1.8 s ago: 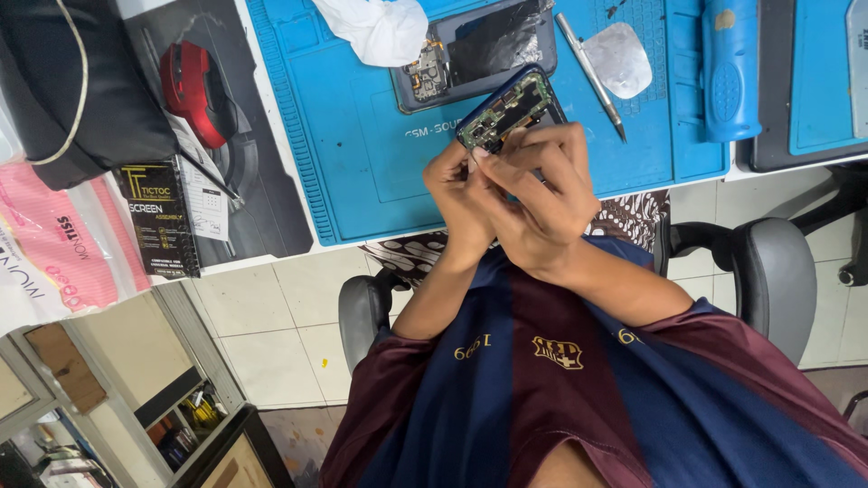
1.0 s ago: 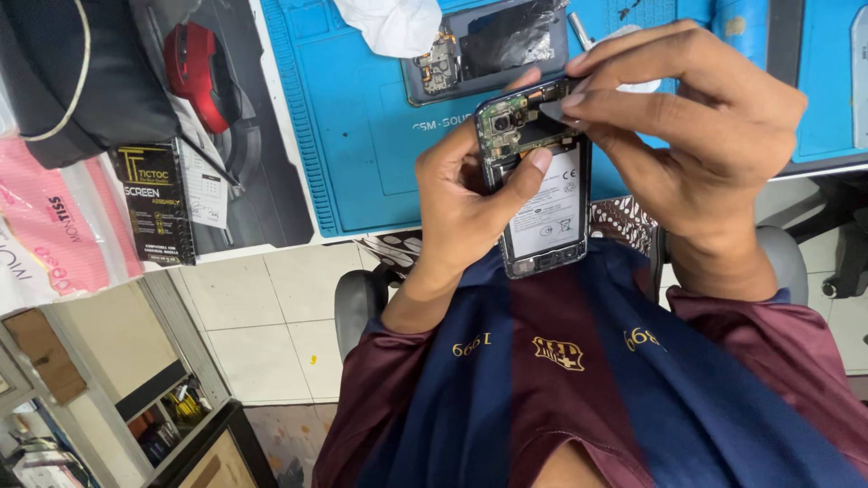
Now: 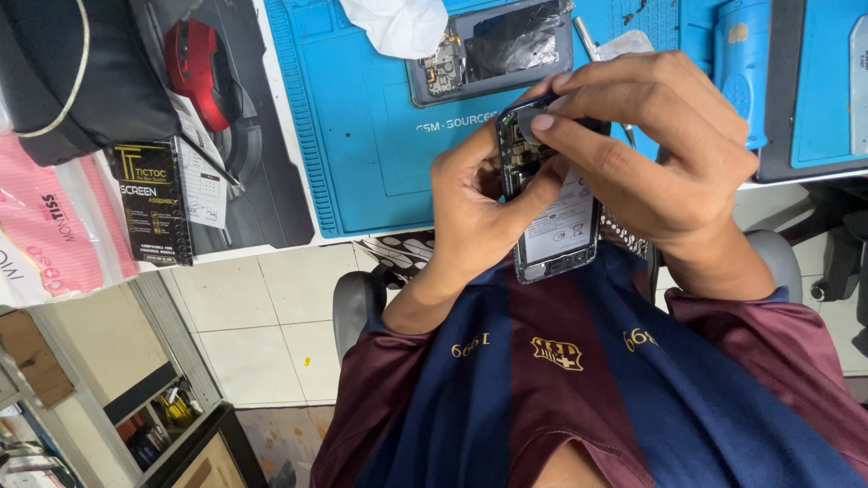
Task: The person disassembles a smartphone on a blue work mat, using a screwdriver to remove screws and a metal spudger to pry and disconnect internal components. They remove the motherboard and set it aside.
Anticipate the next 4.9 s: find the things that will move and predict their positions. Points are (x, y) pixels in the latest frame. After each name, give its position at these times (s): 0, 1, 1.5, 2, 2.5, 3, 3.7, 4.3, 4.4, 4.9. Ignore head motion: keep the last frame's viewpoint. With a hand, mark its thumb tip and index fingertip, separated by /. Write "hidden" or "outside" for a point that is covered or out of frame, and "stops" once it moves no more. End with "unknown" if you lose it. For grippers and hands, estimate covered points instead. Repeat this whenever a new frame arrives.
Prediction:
green phone motherboard: (529, 145) (552, 129) (556, 128) (554, 125) (555, 126) (561, 128) (564, 135) (578, 113) (585, 102) (586, 77)
thin metal pry pick: (530, 122) (664, 64) (631, 102) (622, 96) hidden hidden hidden hidden hidden hidden
left hand: (559, 166)/(544, 98) (565, 166)/(552, 114) (565, 166)/(551, 105) (567, 159)/(556, 98) (567, 163)/(555, 98) (569, 166)/(560, 104) (562, 172)/(562, 133) (567, 175)/(570, 142) (572, 174)/(569, 146) (572, 170)/(571, 138)
right hand: (538, 138)/(538, 116) (643, 91)/(647, 65) (609, 160)/(602, 109) (620, 161)/(607, 101) (613, 137)/(618, 94) (609, 141)/(619, 103) (617, 154)/(615, 139) (640, 134)/(654, 108) (643, 99)/(663, 84) (657, 33)/(653, 59)

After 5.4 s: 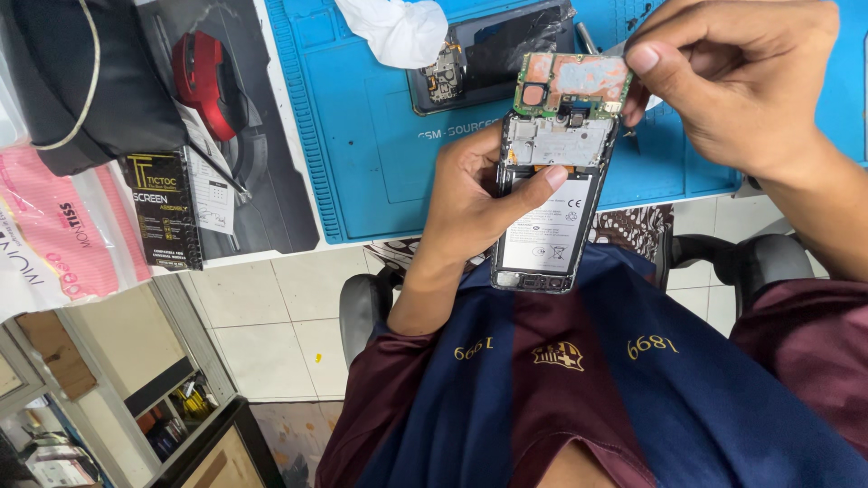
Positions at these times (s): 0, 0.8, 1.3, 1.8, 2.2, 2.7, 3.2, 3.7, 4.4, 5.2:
opened smartphone with white battery: (548, 201) (549, 199) (550, 194) (550, 192) (550, 193) (552, 195) (546, 169) (541, 135) (499, 142) (513, 165)
green phone motherboard: (572, 83) (571, 79) (568, 83) (568, 86) (569, 92) (589, 76) (604, 24) (613, 15) (592, 154) (582, 185)
thin metal pry pick: hidden hidden (634, 56) (638, 56) (640, 56) (644, 55) hidden hidden hidden (627, 171)
left hand: (561, 175)/(561, 144) (563, 172)/(563, 140) (561, 171)/(561, 146) (559, 169)/(556, 141) (563, 169)/(560, 142) (565, 168)/(562, 143) (553, 144)/(529, 80) (544, 124)/(516, 73) (485, 185)/(450, 81) (489, 203)/(432, 149)
right hand: (638, 41)/(636, 58) (647, 33)/(631, 51) (585, 92)/(581, 80) (578, 115)/(575, 87) (581, 121)/(580, 92) (589, 97)/(579, 78) (608, 55)/(606, 23) (639, 41)/(628, 38) (608, 124)/(624, 136) (587, 149)/(601, 172)

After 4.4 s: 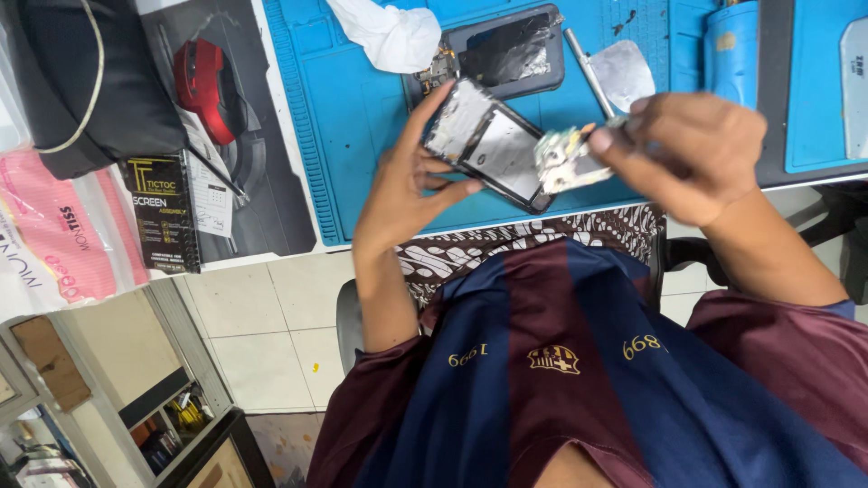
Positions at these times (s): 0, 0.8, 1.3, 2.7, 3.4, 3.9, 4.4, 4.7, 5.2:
opened smartphone with white battery: (494, 145) (508, 168) (501, 168) (511, 161) (526, 157) (542, 155) stops
green phone motherboard: (583, 156) (573, 185) (542, 181) (574, 93) (509, 20) (476, 65) (500, 106) (507, 90) (526, 64)
thin metal pry pick: hidden (616, 171) (572, 166) hidden hidden hidden hidden hidden hidden
left hand: (480, 188)/(445, 86) (484, 205)/(427, 153) (489, 168)/(487, 152) (458, 209)/(434, 88) (482, 201)/(452, 100) (445, 115)/(409, 42) (470, 142)/(457, 81) (467, 134)/(452, 64) (434, 481)/(673, 441)
right hand: (598, 127)/(613, 138) (578, 151)/(591, 172) (559, 150)/(558, 169) (586, 72)/(584, 59) (537, 32)/(524, 27) (510, 88)/(488, 74) (555, 107)/(528, 96) (551, 79)/(540, 96) (581, 55)/(565, 84)

